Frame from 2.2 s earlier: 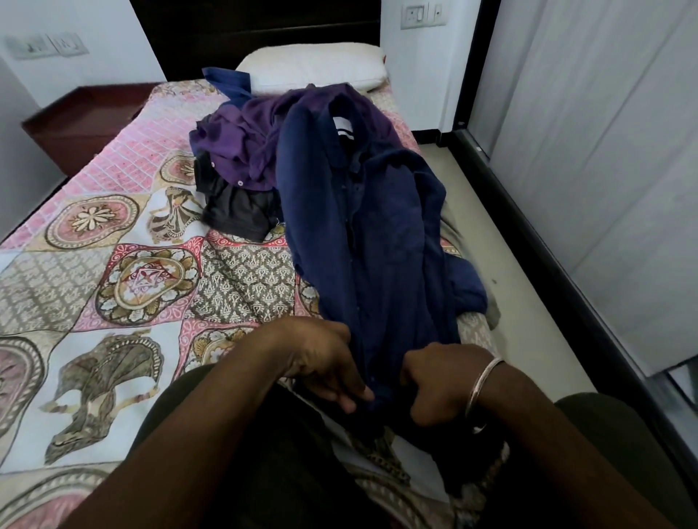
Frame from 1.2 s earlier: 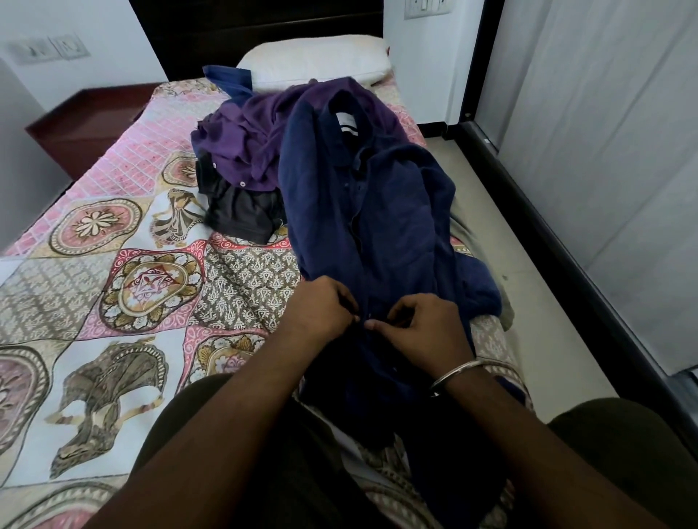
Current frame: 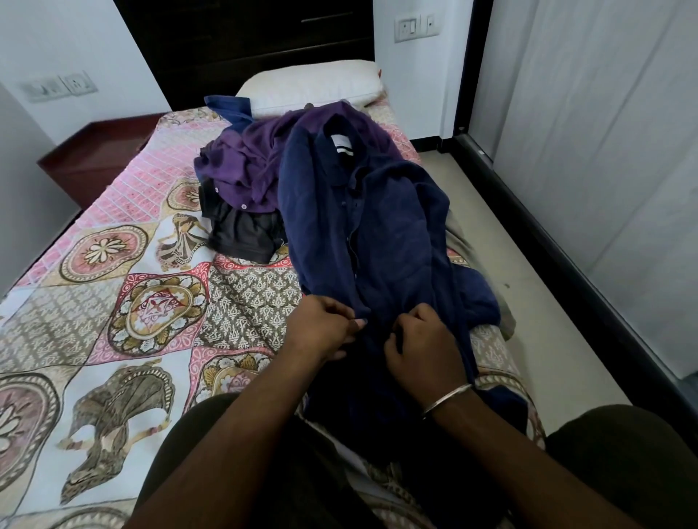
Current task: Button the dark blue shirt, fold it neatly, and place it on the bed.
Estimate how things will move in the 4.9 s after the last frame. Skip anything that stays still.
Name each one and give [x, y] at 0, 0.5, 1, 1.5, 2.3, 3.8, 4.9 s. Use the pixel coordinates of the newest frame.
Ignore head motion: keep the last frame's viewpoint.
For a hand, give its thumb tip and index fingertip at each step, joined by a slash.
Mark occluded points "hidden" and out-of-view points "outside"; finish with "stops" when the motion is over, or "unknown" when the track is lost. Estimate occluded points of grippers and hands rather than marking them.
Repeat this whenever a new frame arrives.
left hand: [366, 320]/[354, 316] [370, 317]/[370, 316] [374, 313]/[375, 315] [376, 311]/[376, 313] [390, 313]/[383, 317] [386, 343]/[370, 347] [372, 314]/[367, 309]
right hand: [393, 334]/[401, 341] [383, 317]/[389, 302] [385, 312]/[386, 312] [380, 314]/[383, 306] [381, 319]/[383, 311] [375, 316]/[389, 306] [379, 306]/[390, 301]

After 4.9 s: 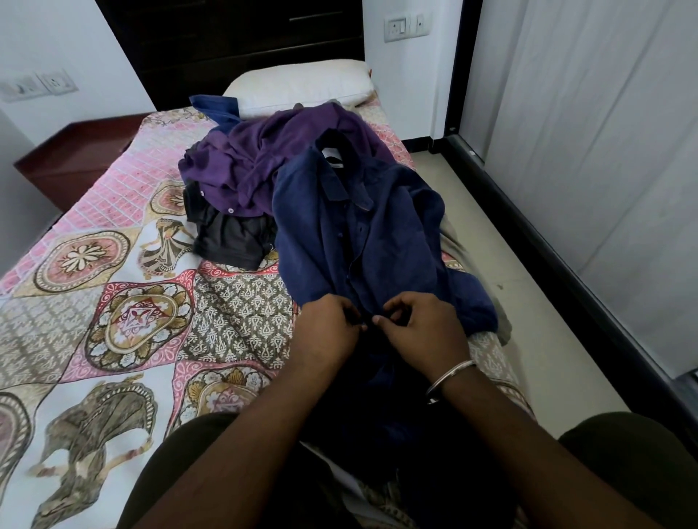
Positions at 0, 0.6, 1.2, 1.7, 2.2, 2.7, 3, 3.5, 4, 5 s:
dark blue button-up shirt: [374, 299] [374, 290] [376, 291] [374, 292] [373, 289] [371, 292] [370, 294] [370, 297] [377, 320] [371, 332]
left hand: [366, 323]/[360, 318] [368, 307]/[363, 309] [371, 307]/[371, 312] [368, 304]/[370, 308] [363, 300]/[368, 305] [364, 308]/[363, 305] [361, 310]/[368, 313] [363, 317]/[368, 317] [370, 366]/[378, 368] [362, 318]/[358, 323]
right hand: [372, 316]/[384, 310] [381, 303]/[383, 304] [384, 303]/[389, 302] [376, 310]/[376, 303] [381, 311]/[371, 299] [374, 312]/[368, 305] [366, 317]/[372, 310] [368, 312]/[371, 313] [395, 295]/[400, 308] [375, 316]/[375, 318]

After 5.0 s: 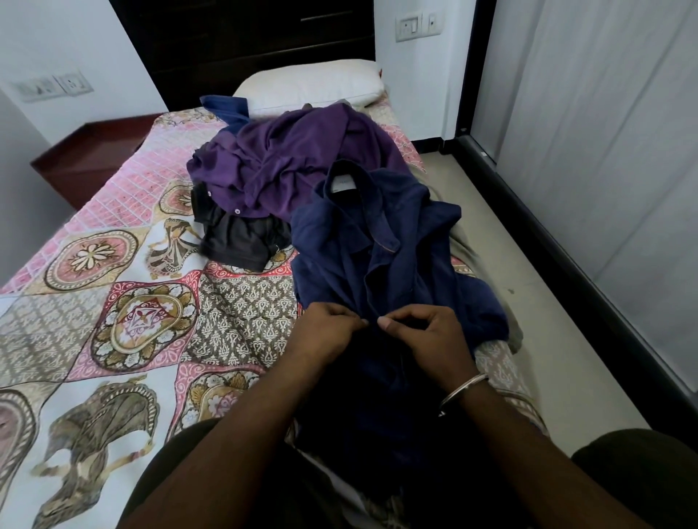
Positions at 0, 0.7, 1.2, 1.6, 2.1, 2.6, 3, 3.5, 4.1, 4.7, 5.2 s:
dark blue button-up shirt: [376, 338] [380, 339] [381, 337] [379, 337] [379, 338] [377, 339] [378, 339] [374, 343] [377, 345] [377, 346] [386, 350]
left hand: [367, 323]/[363, 329] [372, 322]/[352, 306] [376, 312]/[374, 303] [374, 311]/[375, 303] [373, 309]/[374, 307] [367, 308]/[373, 311] [367, 308]/[375, 314] [366, 316]/[373, 323] [363, 321]/[370, 328] [367, 315]/[377, 328] [371, 352]/[373, 347]
right hand: [380, 322]/[381, 324] [384, 313]/[384, 312] [390, 304]/[392, 303] [385, 308]/[386, 305] [385, 307]/[382, 304] [378, 315]/[376, 308] [383, 312]/[378, 308] [366, 327]/[379, 315] [370, 330]/[379, 319] [369, 326]/[378, 324] [386, 310]/[394, 317]

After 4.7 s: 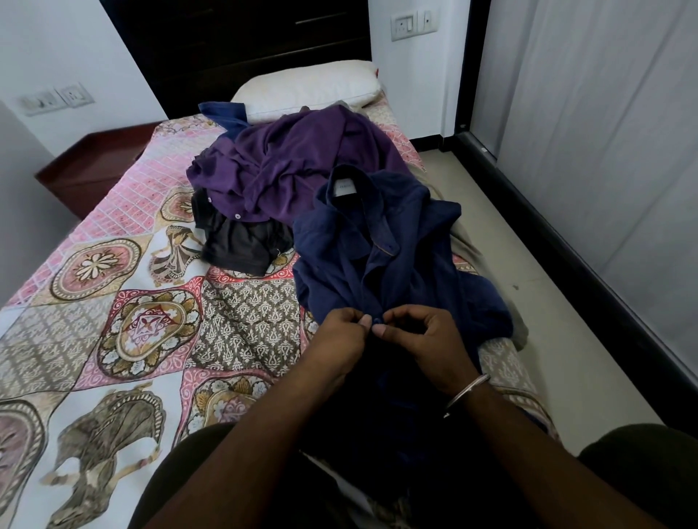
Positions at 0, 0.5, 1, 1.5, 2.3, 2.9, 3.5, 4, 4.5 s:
left hand: [369, 316]/[379, 329] [373, 353]/[376, 348] [368, 313]/[362, 328] [364, 316]/[350, 304] [372, 323]/[366, 316] [372, 298]/[372, 304] [379, 302]/[381, 309] [375, 300]/[380, 306] [388, 297]/[390, 310]
right hand: [371, 327]/[380, 325] [387, 311]/[396, 317] [373, 312]/[404, 316] [374, 317]/[381, 312] [393, 306]/[409, 296] [402, 302]/[403, 284] [392, 308]/[392, 287] [392, 308]/[392, 296] [384, 311]/[392, 300]

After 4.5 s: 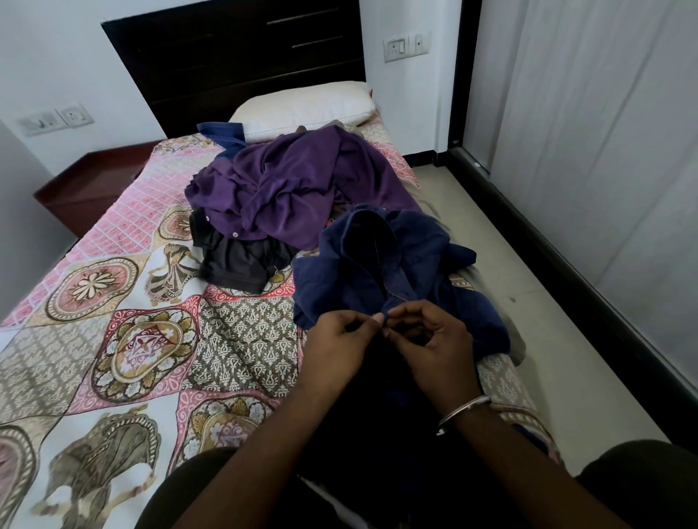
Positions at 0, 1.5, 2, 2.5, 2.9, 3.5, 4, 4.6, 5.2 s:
dark blue button-up shirt: [384, 365] [390, 371] [391, 376] [398, 375] [391, 372] [393, 374] stops
left hand: [385, 315]/[387, 328] [382, 349]/[381, 353] [377, 301]/[368, 322] [380, 326]/[400, 293] [376, 277]/[376, 269] [394, 307]/[398, 303] [392, 308]/[398, 304] [394, 311]/[404, 299] [393, 305]/[396, 299]
right hand: [381, 329]/[388, 319] [400, 326]/[402, 318] [417, 314]/[407, 302] [424, 301]/[412, 301] [416, 304]/[417, 292] [411, 312]/[403, 301] [407, 313]/[405, 299] [412, 311]/[408, 299] [406, 312]/[404, 309]

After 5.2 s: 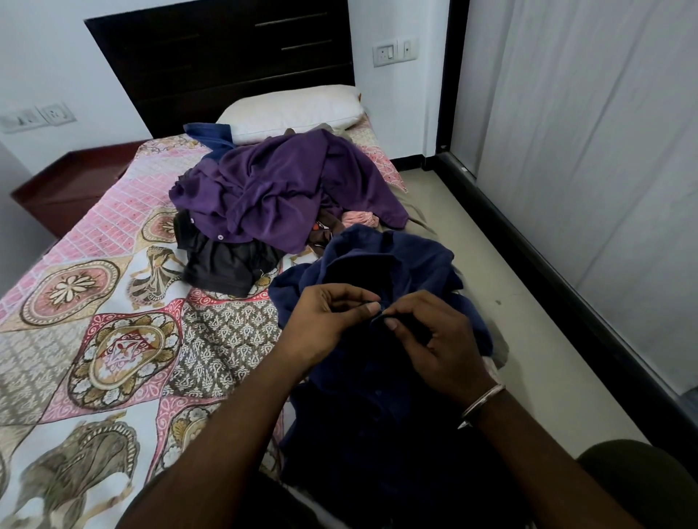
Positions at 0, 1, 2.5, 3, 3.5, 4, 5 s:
dark blue button-up shirt: [377, 382] [381, 384] [488, 174] outside hidden hidden hidden
left hand: [377, 308]/[379, 302] [380, 315]/[386, 316] [498, 129]/[478, 133] outside unknown
right hand: [389, 316]/[387, 312] [399, 311]/[394, 314] [486, 117]/[472, 147] outside unknown

